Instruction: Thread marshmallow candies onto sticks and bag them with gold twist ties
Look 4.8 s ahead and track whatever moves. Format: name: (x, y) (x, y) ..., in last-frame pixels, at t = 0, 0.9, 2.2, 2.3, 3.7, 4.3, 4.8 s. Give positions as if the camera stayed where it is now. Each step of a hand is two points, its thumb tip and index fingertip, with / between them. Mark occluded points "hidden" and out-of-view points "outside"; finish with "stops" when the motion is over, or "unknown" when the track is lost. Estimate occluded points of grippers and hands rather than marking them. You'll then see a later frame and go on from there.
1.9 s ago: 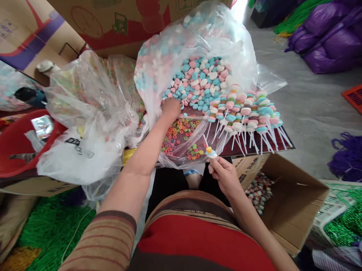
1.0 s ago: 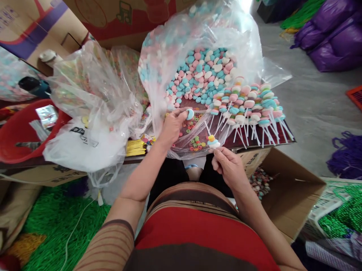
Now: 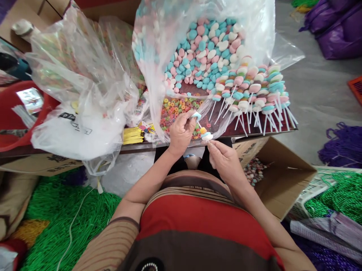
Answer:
white stick with marshmallow candies: (206, 136) (212, 128) (217, 131) (216, 130) (206, 138) (214, 132) (217, 131)
blue and white marshmallow: (197, 116) (211, 121) (216, 123) (215, 123) (200, 131) (210, 125) (214, 124)
left hand: (196, 115)/(197, 113) (203, 125)/(213, 118) (179, 116)/(181, 118) (179, 118)/(180, 120) (188, 118)/(187, 117) (185, 114)/(187, 114) (189, 121)/(191, 123)
right hand: (204, 142)/(200, 148) (209, 131)/(208, 141) (213, 138)/(211, 142) (212, 138)/(210, 142) (208, 145)/(202, 149) (215, 140)/(207, 143) (216, 139)/(209, 141)

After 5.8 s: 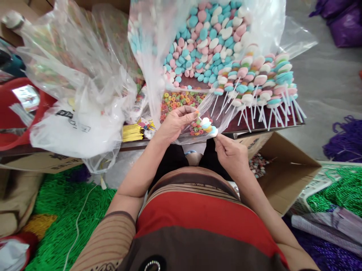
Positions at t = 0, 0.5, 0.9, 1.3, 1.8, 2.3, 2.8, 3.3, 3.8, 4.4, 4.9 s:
white stick with marshmallow candies: (211, 129) (221, 124) (220, 126) (220, 126) (222, 127) (224, 98) (216, 106) (217, 109) (221, 106) (225, 109) (222, 111)
blue and white marshmallow: (206, 125) (220, 118) (219, 122) (219, 122) (221, 123) (223, 92) (215, 101) (218, 104) (222, 101) (225, 104) (222, 107)
orange gummy ring: (197, 116) (219, 114) (216, 117) (217, 118) (218, 119) (223, 86) (215, 94) (218, 96) (222, 94) (227, 97) (222, 102)
blue marshmallow: hidden hidden hidden hidden hidden (208, 108) (206, 123) (207, 127) (211, 124) (208, 128) (210, 128)
pink marshmallow: hidden hidden hidden hidden hidden (204, 106) (205, 117) (199, 117) (203, 122) hidden hidden
left hand: (202, 113)/(195, 113) (201, 104)/(204, 104) (177, 84)/(176, 84) (175, 79)/(177, 80) (179, 81)/(180, 80) (206, 100)/(200, 104) (207, 115)/(205, 118) (202, 112)/(204, 118) (208, 121)/(208, 116) (202, 130)/(211, 117) (214, 133)/(211, 123)
right hand: (215, 139)/(208, 138) (216, 129)/(214, 137) (218, 132)/(215, 139) (220, 133)/(216, 140) (220, 134)/(216, 140) (210, 114)/(212, 116) (208, 120)/(208, 124) (208, 124)/(208, 126) (212, 121)/(215, 128) (209, 125)/(212, 126) (211, 127)/(210, 128)

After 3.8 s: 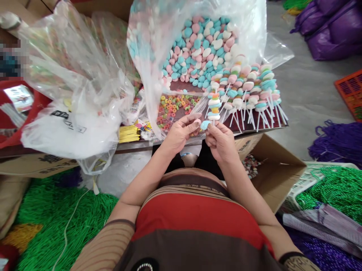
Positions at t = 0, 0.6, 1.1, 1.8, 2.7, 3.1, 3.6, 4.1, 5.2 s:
white stick with marshmallow candies: (214, 108) (218, 111) (215, 113) (195, 132) (198, 132) (191, 135) (190, 133) (188, 130) (238, 91)
blue and white marshmallow: (214, 104) (218, 107) (215, 109) (193, 130) (197, 131) (190, 133) (189, 131) (188, 129) hidden
orange gummy ring: (215, 97) (219, 100) (215, 104) (190, 126) (193, 128) (189, 128) (187, 127) (186, 125) hidden
blue marshmallow: (205, 125) (203, 129) (205, 128) (185, 117) (190, 123) (190, 123) (187, 124) (184, 122) hidden
pink marshmallow: (197, 123) hidden hidden hidden hidden hidden (185, 120) (182, 118) hidden
left hand: (202, 122)/(202, 117) (197, 131)/(205, 118) (208, 133)/(205, 124) (186, 116)/(184, 113) (191, 121)/(192, 118) (189, 118)/(187, 118) (185, 119)/(186, 118) (181, 111)/(184, 114) (184, 119)/(185, 113)
right hand: (206, 122)/(209, 129) (204, 125)/(206, 127) (205, 128)/(205, 129) (201, 149)/(194, 150) (204, 146)/(200, 154) (189, 149)/(191, 160) (193, 145)/(186, 149) (192, 143)/(193, 149) (233, 103)/(228, 112)

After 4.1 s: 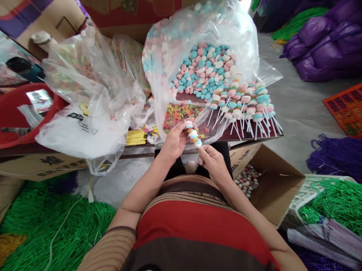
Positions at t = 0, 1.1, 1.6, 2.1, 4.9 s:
white stick with marshmallow candies: (193, 135) (238, 102) (256, 91) hidden hidden
left hand: (188, 117)/(190, 121) (189, 125)/(190, 120) (172, 118)/(184, 118) (173, 116)/(193, 113) (38, 120)/(30, 120)
right hand: (197, 147)/(197, 154) (234, 112)/(230, 120) (250, 102)/(244, 98) (178, 125)/(172, 117) (158, 123)/(164, 122)

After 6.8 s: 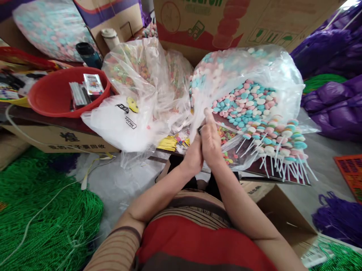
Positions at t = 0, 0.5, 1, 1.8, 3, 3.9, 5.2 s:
dark grey wiping cloth: (201, 129) (197, 118) (175, 100) (170, 98) stops
small clear printed candy bag: hidden hidden hidden (182, 132) (181, 137) (188, 144) (225, 163)
right hand: (200, 126)/(196, 110) (193, 148)/(193, 127) (219, 150)/(216, 142) (224, 152)/(218, 148) (218, 156)/(211, 153) (211, 151)/(204, 151) (234, 160)/(228, 160)

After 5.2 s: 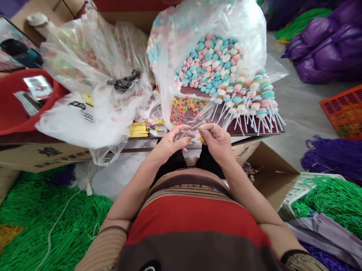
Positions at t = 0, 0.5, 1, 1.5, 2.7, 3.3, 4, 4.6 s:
white stick with marshmallow candies: hidden hidden hidden hidden hidden hidden (224, 122) (218, 129)
small clear printed candy bag: (192, 133) (192, 131) (193, 134) (195, 138) (202, 122) (193, 113) (195, 118) (195, 122)
left hand: (191, 136)/(190, 130) (191, 135)/(189, 122) (190, 129)/(184, 139) (192, 129)/(186, 140) (196, 113)/(191, 124) (186, 100)/(187, 115) (181, 102)/(186, 117) (189, 104)/(186, 117)
right hand: (198, 128)/(197, 130) (197, 135)/(196, 119) (201, 130)/(203, 143) (203, 129)/(203, 143) (221, 113)/(216, 131) unknown

